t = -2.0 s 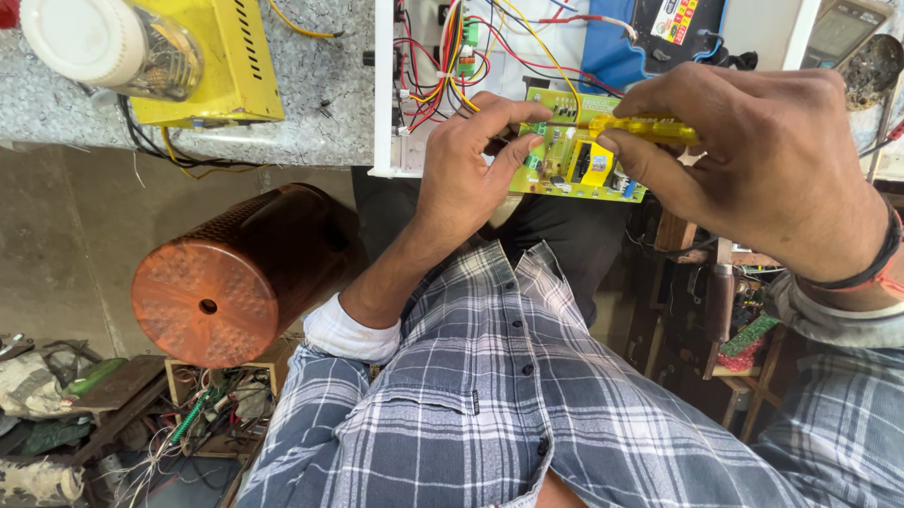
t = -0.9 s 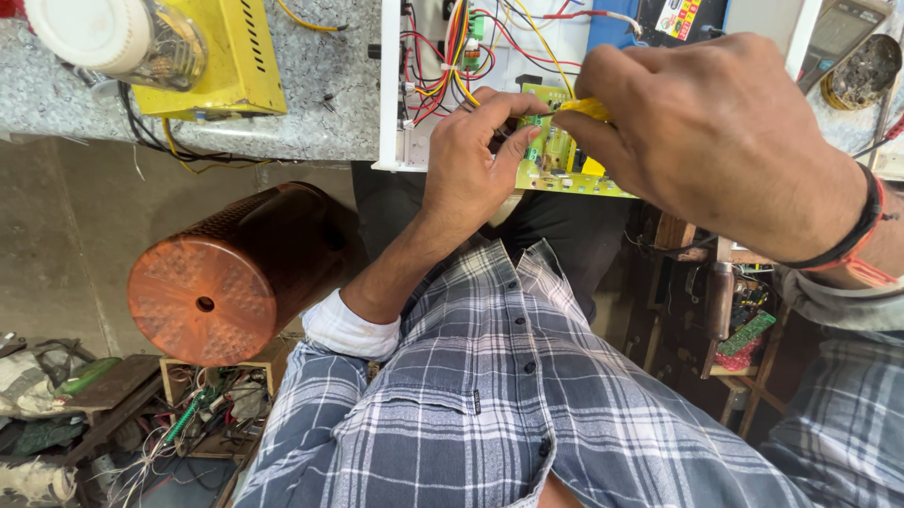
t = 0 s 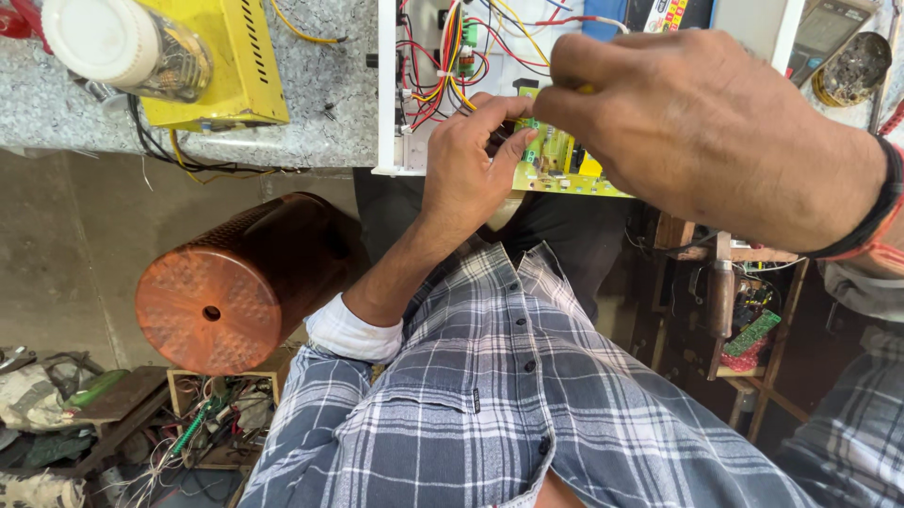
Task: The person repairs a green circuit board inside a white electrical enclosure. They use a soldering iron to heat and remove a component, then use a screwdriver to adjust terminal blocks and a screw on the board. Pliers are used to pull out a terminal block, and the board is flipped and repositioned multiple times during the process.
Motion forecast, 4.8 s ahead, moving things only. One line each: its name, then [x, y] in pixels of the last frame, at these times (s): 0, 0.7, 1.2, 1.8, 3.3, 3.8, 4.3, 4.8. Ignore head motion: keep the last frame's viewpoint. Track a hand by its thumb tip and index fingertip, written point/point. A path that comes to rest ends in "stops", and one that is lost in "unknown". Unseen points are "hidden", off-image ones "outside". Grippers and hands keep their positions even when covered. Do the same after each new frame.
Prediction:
yellow-handled screwdriver: [579, 92] [574, 102] [583, 97] [599, 104] [566, 113] [570, 112] [690, 155] [636, 188]
left hand: [535, 132]/[533, 107] [538, 124]/[525, 106] [535, 128]/[526, 105] [531, 128]/[529, 103] [530, 125]/[532, 99] [522, 115]/[516, 101] [509, 119]/[504, 108] [500, 108]/[496, 99]
right hand: [577, 149]/[556, 97] [580, 137]/[602, 90] [587, 126]/[604, 87] [607, 133]/[616, 90] [586, 149]/[597, 98] [582, 144]/[586, 98] [641, 145]/[639, 109] [585, 180]/[606, 131]

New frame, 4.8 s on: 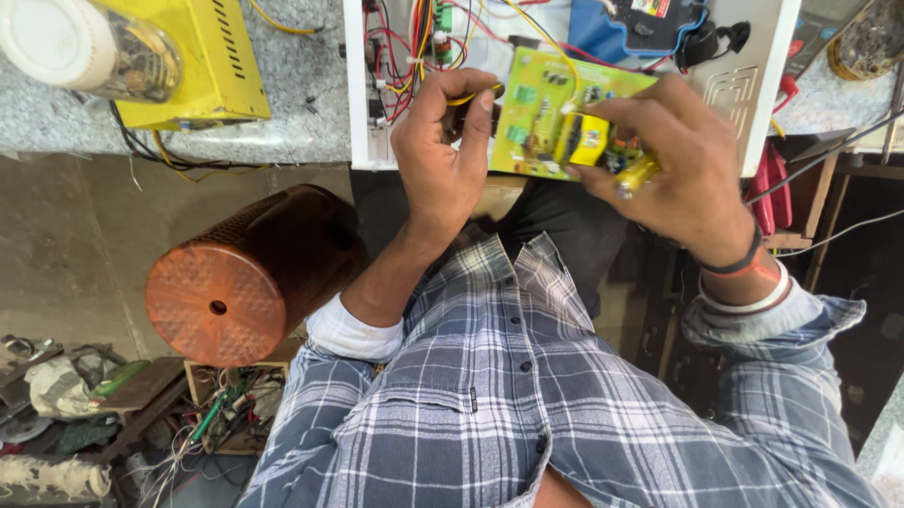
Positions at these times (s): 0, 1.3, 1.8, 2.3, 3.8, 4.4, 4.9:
green circuit board: [572, 119] [594, 42] [604, 60] [609, 53] [567, 30] [550, 58] [530, 27]
yellow-handled screwdriver: [636, 174] [639, 134] [703, 90] [678, 276] [715, 29] [673, 77] [730, 29]
left hand: [490, 93]/[486, 83] [551, 39]/outside [573, 97]/[590, 36] [576, 156]/[611, 161] [566, 49]/[554, 9] [541, 24]/[546, 13] [508, 24]/[509, 18]
right hand: [582, 167]/[603, 114] [589, 112]/[622, 49] [620, 94]/outside [618, 184]/[632, 161] [595, 43]/[629, 15] [612, 44]/[599, 29] [702, 22]/[755, 16]

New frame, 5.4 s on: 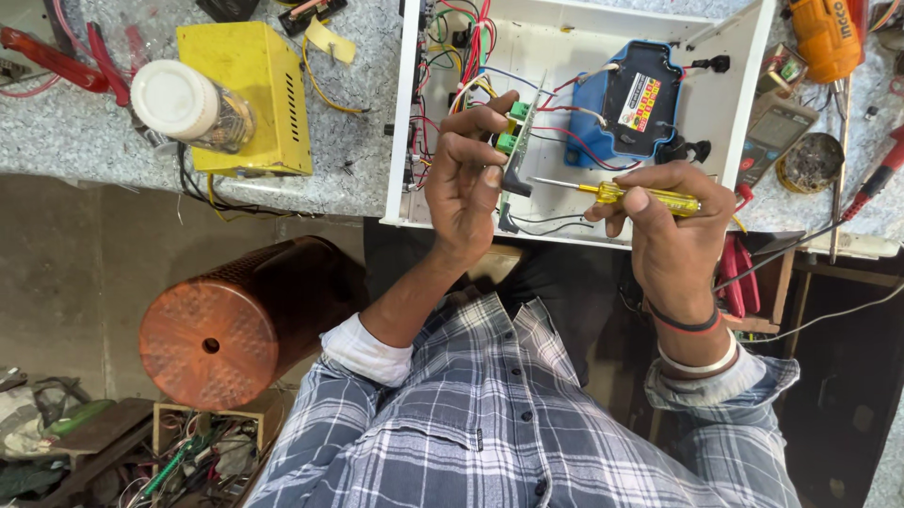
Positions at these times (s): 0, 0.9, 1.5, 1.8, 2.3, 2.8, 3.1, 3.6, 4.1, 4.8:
green circuit board: [520, 144] [531, 141] [534, 145] [539, 142] [554, 136] [564, 153] [562, 151] stops
yellow-handled screwdriver: [621, 193] [628, 195] [637, 205] [631, 196] [623, 205] [610, 232] [617, 234] [626, 217] [617, 233] [609, 225]
left hand: [495, 167]/[500, 162] [520, 197]/[518, 178] [531, 191]/[520, 178] [531, 184]/[525, 173] [531, 177]/[540, 156] [533, 192]/[537, 183] [539, 195]/[537, 187] [540, 188]/[537, 180] [541, 198]/[536, 190] [548, 208]/[541, 198]
right hand: [633, 192]/[622, 189] [690, 174]/[639, 192] [646, 205]/[637, 200] [647, 200]/[629, 198] [649, 200]/[617, 198] [644, 235]/[611, 225] [636, 228]/[605, 261] [628, 219]/[625, 199] [631, 220]/[614, 274] [613, 238]/[608, 241]

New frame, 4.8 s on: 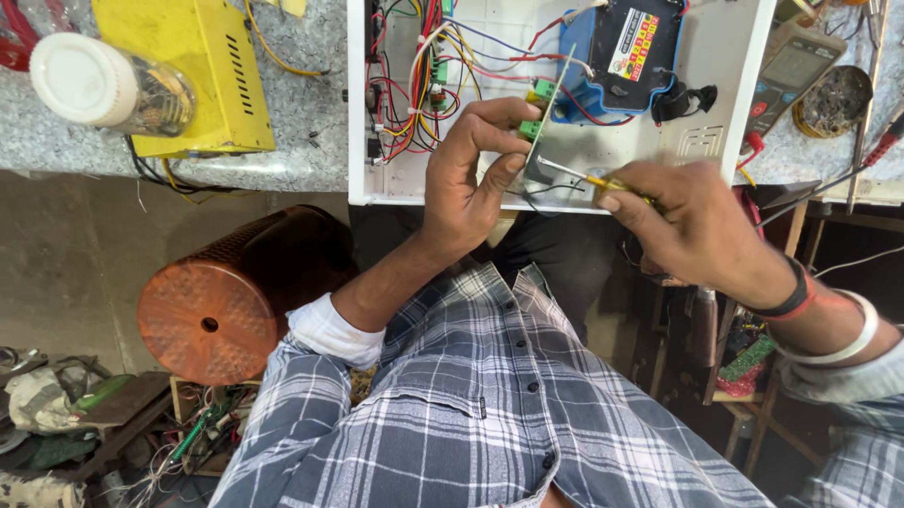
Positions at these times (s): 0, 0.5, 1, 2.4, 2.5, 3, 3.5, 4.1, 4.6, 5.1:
green circuit board: [545, 106] [542, 148] [542, 152] [550, 145] [551, 146] [563, 154] [566, 154] [569, 151] [549, 152] [492, 128]
yellow-handled screwdriver: [607, 185] [678, 166] [630, 211] [634, 211] [634, 211] [623, 238] [629, 228] [632, 229] [628, 236] outside
left hand: [539, 170]/[530, 160] [530, 202]/[521, 179] [549, 234]/[522, 187] [554, 232]/[532, 187] [554, 232]/[532, 187] [545, 216]/[543, 197] [550, 214]/[544, 204] [548, 209]/[542, 200] [536, 204]/[527, 195] [453, 168]/[439, 156]
right hand: [611, 200]/[607, 202] [683, 181]/[701, 169] [646, 210]/[649, 216] [640, 217]/[648, 211] [641, 219]/[649, 211] [631, 244]/[627, 278] [637, 243]/[632, 253] [626, 245]/[637, 230] [615, 251]/[625, 237] [872, 266]/[857, 287]

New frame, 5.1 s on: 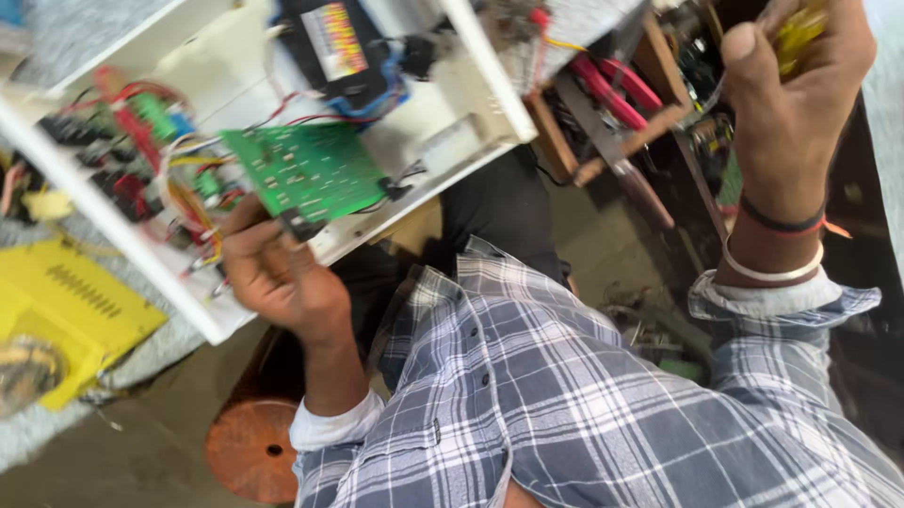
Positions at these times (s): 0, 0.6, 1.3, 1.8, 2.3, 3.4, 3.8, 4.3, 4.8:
green circuit board: [304, 172] [310, 152] [368, 142] [366, 144] [354, 149] [369, 119] [352, 114] [349, 117] [348, 121]
yellow-handled screwdriver: [794, 40] [694, 111] [822, 109] [571, 184] [426, 254] [488, 114] [452, 74] [452, 91] [460, 96]
red-handled pliers: [610, 85] [610, 85] [749, 89] [569, 95] [287, 236] [340, 273] [292, 249] [303, 248] [313, 257]
left hand: [292, 232]/[281, 227] [305, 205]/[287, 197] [409, 190]/[381, 183] [423, 207]/[397, 180] [371, 250]/[371, 194] [368, 305]/[384, 276] [315, 285]/[331, 267] [310, 285]/[335, 273] [315, 290]/[357, 260]
right hand: [720, 44]/[731, 67] [650, 122]/[676, 115] [748, 141]/[768, 107] [580, 214]/[550, 160] [413, 294]/[404, 220] [446, 145]/[457, 128] [410, 110]/[425, 94] [410, 130]/[428, 110] [414, 137]/[432, 116]

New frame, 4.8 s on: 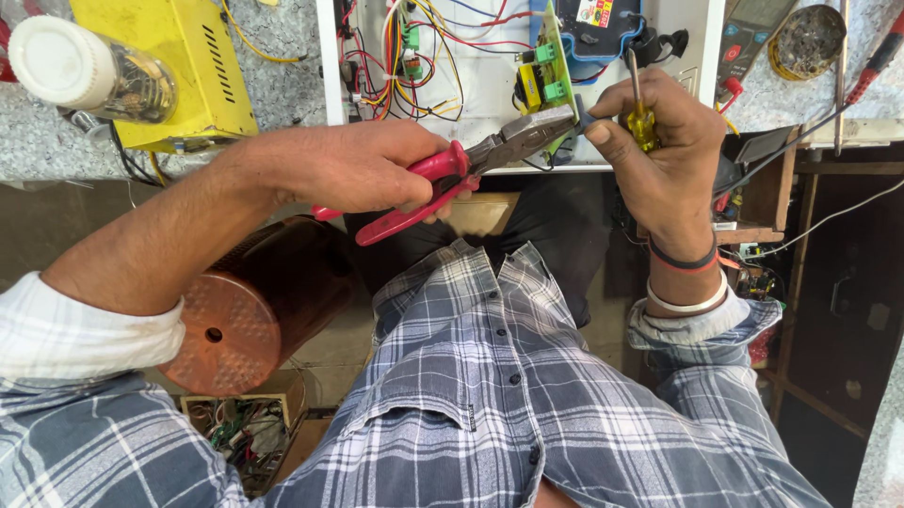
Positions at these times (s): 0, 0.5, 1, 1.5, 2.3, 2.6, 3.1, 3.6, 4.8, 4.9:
green circuit board: [551, 78] [545, 87] [540, 82] [542, 82] [513, 119] [501, 150] [499, 149] [500, 145] [500, 144] [505, 129]
yellow-handled screwdriver: [641, 116] [631, 127] [625, 129] [626, 131] [710, 107] [654, 133] [625, 145] outside [623, 131] [615, 132]
red-handled pliers: [452, 167] [447, 168] [444, 172] [445, 172] [450, 194] [458, 241] [456, 247] [461, 239] stops
left hand: [417, 200]/[458, 199] [411, 196]/[455, 200] [406, 199]/[446, 206] [412, 197]/[447, 202] [455, 232]/[429, 218] [468, 258]/[450, 245] [469, 257]/[451, 246] [472, 252]/[455, 238] stops
right hand: [581, 126]/[602, 120] [572, 140]/[596, 130] [566, 145]/[588, 135] [566, 148]/[588, 136] [710, 120]/[723, 95] [658, 132]/[657, 119] [628, 146]/[624, 137] [626, 51]/[630, 35] [622, 143]/[623, 128] [617, 144]/[610, 125]

